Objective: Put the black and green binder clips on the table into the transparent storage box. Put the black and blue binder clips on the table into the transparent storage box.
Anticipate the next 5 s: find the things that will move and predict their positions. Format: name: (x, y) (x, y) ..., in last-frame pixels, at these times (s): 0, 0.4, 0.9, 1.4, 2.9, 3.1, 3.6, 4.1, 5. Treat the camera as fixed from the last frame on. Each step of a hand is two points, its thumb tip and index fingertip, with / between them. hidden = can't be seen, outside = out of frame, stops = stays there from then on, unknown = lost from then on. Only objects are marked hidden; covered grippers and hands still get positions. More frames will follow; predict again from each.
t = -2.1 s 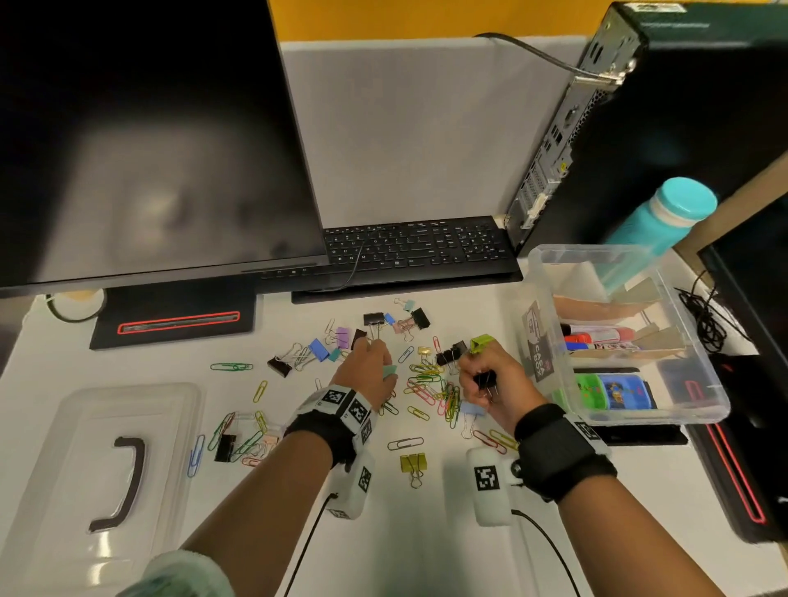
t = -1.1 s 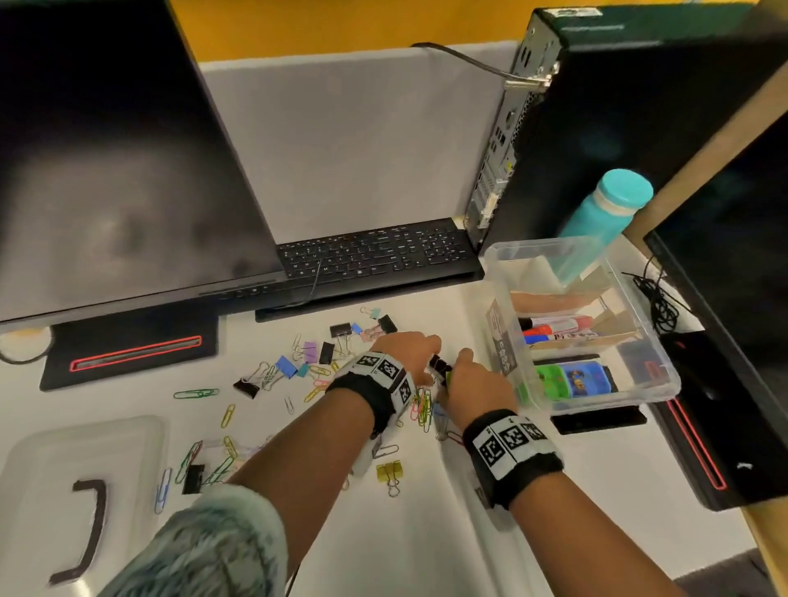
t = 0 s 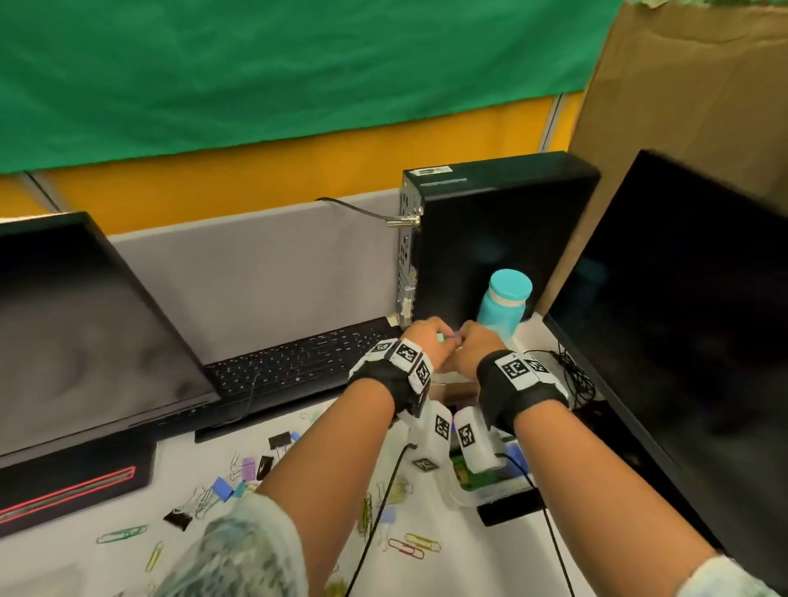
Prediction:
black binder clip: (280, 439) (280, 439) (280, 439) (280, 439) (280, 439) (280, 455) (266, 457) hidden hidden
small mint binder clip: (314, 418) (314, 418) (314, 418) (314, 418) (321, 410) (314, 420) (346, 439) hidden hidden
left hand: (455, 337)/(450, 337) (432, 337)/(440, 340) (251, 497)/(266, 481) (265, 468)/(272, 442) (293, 455)/(269, 436) (291, 453)/(268, 437) (278, 453)/(268, 445) (289, 442)/(283, 440) (328, 434)/(310, 433)
right hand: (440, 367)/(456, 343) (456, 362)/(449, 346) (352, 446)/(343, 432) (324, 451)/(321, 441) (312, 419)/(318, 408) (312, 426)/(319, 415) (325, 442)/(328, 443) (411, 357)/(424, 347) (486, 419)/(494, 394)

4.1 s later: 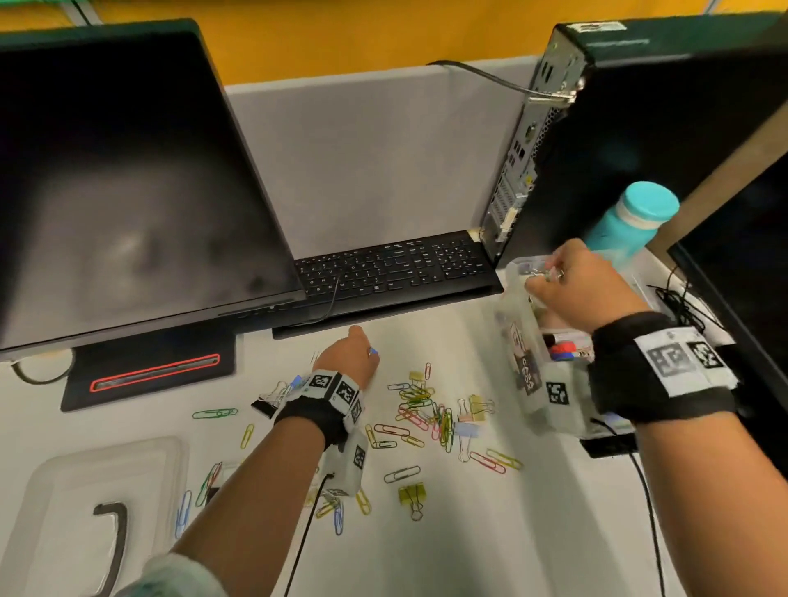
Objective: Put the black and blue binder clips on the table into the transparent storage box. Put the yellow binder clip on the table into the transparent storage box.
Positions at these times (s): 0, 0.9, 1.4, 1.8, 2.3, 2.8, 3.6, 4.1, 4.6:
yellow binder clip: (412, 495) (412, 495) (412, 495) (412, 495) (412, 495) (412, 495) (412, 495) (412, 507) (469, 397)
yellow binder clip: (478, 405) (478, 405) (478, 405) (478, 405) hidden hidden (475, 439) hidden hidden
left hand: (370, 349)/(362, 347) (411, 346)/(390, 343) (567, 286)/(550, 266) (499, 312)/(497, 302) (453, 473)/(472, 437) (442, 447)/(463, 432) (412, 514)/(417, 480) (414, 501)/(413, 494) (467, 402)/(471, 400)
right hand: (531, 275)/(546, 265) (607, 353)/(616, 326) (610, 359)/(614, 335) (560, 383)/(550, 358) (487, 445)/(454, 404) (481, 427)/(479, 416) (476, 422)/(468, 422) (554, 266)/(552, 284) (632, 334)/(630, 317)

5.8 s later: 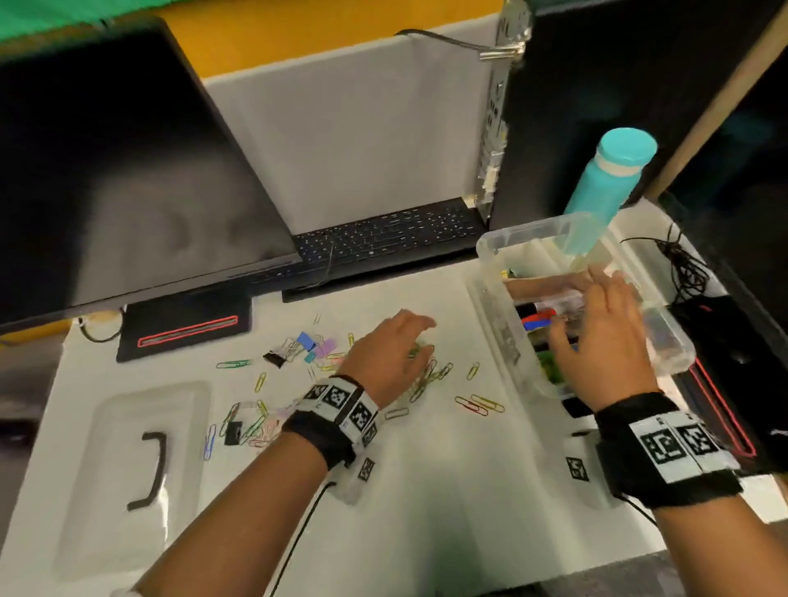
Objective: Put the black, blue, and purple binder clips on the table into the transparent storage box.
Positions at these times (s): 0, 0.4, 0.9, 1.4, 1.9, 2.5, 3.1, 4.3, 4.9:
black binder clip: (275, 358) (275, 358) (275, 358) (270, 363) (209, 387) (196, 431) hidden hidden hidden
purple binder clip: (326, 347) (326, 347) (315, 344) hidden hidden (306, 359) hidden hidden hidden
black binder clip: (233, 432) (233, 432) (233, 432) (233, 432) (233, 432) (233, 432) (233, 439) hidden (301, 398)
left hand: (431, 344)/(436, 321) (258, 407)/(260, 389) (252, 356)/(251, 342) (270, 362)/(263, 333) (216, 390)/(217, 368) (219, 422)/(218, 411) (227, 449)/(237, 421) (275, 419)/(260, 417) (321, 399)/(311, 394)
right hand: (557, 320)/(571, 283) (336, 354)/(330, 337) (318, 343)/(320, 350) (321, 344)/(323, 350) (304, 360)/(314, 351) (304, 335)/(301, 341) (287, 414)/(282, 399) (301, 351)/(294, 333) (498, 242)/(527, 245)

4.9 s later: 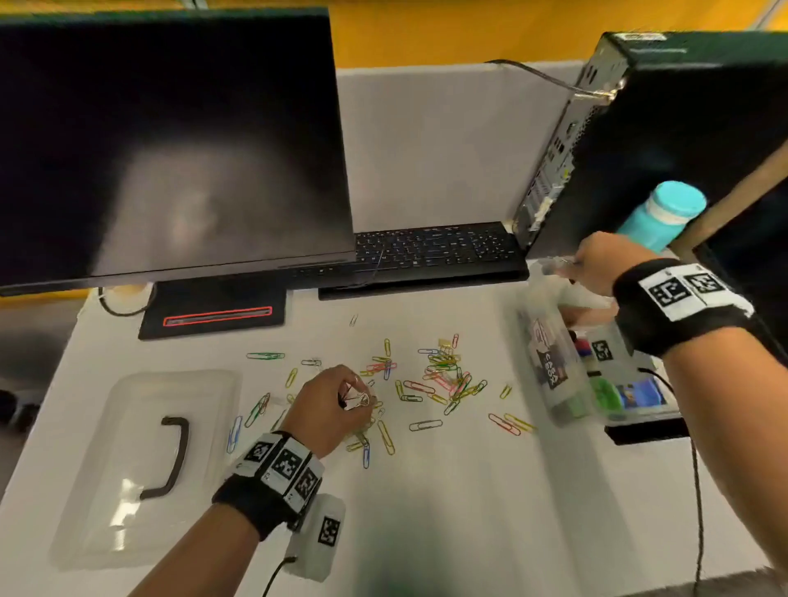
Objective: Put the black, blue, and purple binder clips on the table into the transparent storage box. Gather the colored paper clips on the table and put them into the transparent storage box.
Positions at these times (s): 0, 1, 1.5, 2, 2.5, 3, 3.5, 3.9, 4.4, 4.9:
left hand: (371, 399)/(362, 393) (576, 280)/(575, 255) (466, 349)/(471, 327) (284, 449)/(254, 413) (328, 425)/(289, 393) (306, 423)/(265, 399) (353, 405)/(321, 369) (333, 395)/(320, 356) (364, 347)/(356, 312) (350, 400)/(349, 361)
right hand: (558, 269)/(583, 275) (634, 350)/(646, 326) (511, 357)/(499, 332) (451, 348)/(444, 346) (564, 274)/(559, 272) (539, 293)/(533, 276) (419, 423)/(461, 379) (411, 419)/(461, 386) (405, 356)/(442, 327) (441, 402)/(457, 365)

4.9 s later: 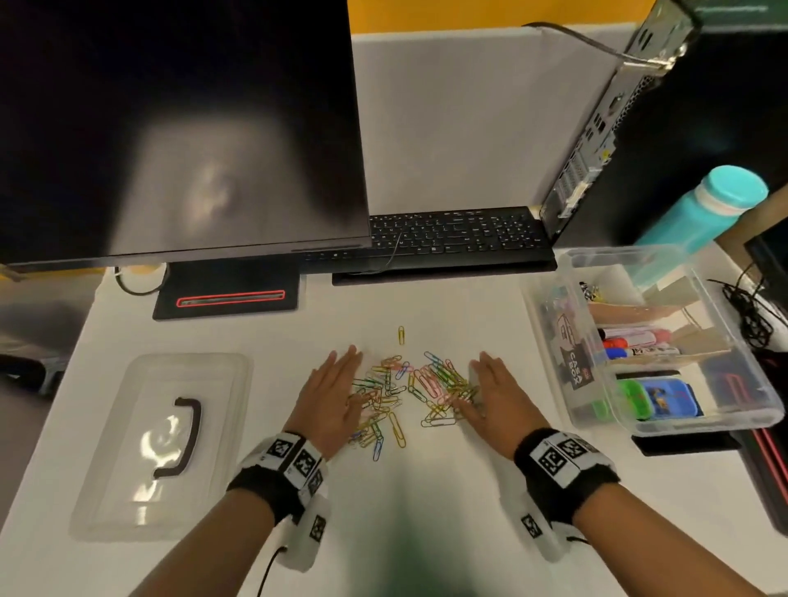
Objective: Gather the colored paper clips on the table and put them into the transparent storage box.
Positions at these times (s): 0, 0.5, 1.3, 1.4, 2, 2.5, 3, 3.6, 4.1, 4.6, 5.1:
pile of colored paper clips: (410, 390) (411, 408) (422, 413) (422, 414) (415, 413) (413, 400) (423, 405) stops
bunch of colored paper clips: hidden hidden hidden hidden hidden hidden (460, 388) (698, 243) hidden hidden hidden
bunch of colored paper clips: hidden hidden hidden hidden hidden hidden (399, 396) (401, 396) (391, 396) (531, 322) hidden
left hand: (360, 392)/(360, 351) (393, 400)/(409, 357) (385, 441)/(368, 380) (352, 461)/(335, 414) (419, 471)/(389, 371) (404, 403)/(406, 389) (401, 395)/(402, 378) (415, 398)/(412, 382) (408, 399)/(403, 382) (535, 332)/(534, 318) (666, 281)/(656, 274)
right hand: (454, 398)/(472, 359) (431, 408)/(423, 375) (447, 441)/(459, 375) (448, 445)/(465, 373) (412, 465)/(439, 373) (428, 404)/(417, 392) (464, 388)/(452, 379) (716, 235)/(708, 226) (643, 281)/(650, 266) (700, 359)/(734, 329) (715, 364)/(735, 335)

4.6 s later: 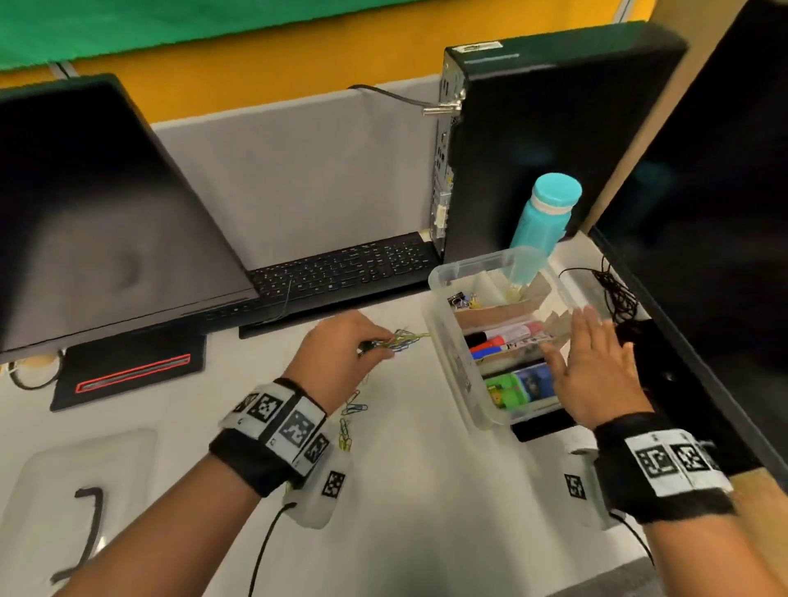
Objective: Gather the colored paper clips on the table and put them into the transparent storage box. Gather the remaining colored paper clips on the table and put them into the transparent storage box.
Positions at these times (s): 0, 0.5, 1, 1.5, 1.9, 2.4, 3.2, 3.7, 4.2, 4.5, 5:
pile of colored paper clips: (348, 418) (348, 418) (348, 418) (348, 418) (313, 448) (309, 442) (315, 422) (332, 414) (509, 253) hidden hidden
small bunch of colored paper clips: hidden hidden hidden hidden hidden hidden hidden (307, 420) (301, 425) (302, 429) (378, 358)
left hand: (394, 349)/(396, 336) (523, 279)/(517, 274) (522, 257)/(525, 254) (259, 411)/(270, 382) (308, 422)/(311, 383) (307, 474)/(298, 407) (298, 426)/(302, 422) (302, 418)/(305, 420) (305, 420)/(310, 416) (303, 430)/(308, 425) (379, 367)/(386, 358)
right hand: (550, 343)/(578, 311) (560, 346)/(579, 316) (560, 347)/(580, 315) (378, 399)/(383, 354) (328, 438)/(341, 392) (312, 473)/(331, 404) (327, 424)/(327, 416) (343, 411)/(341, 413) (516, 260)/(515, 267) (513, 273)/(523, 267) (562, 330)/(576, 302)

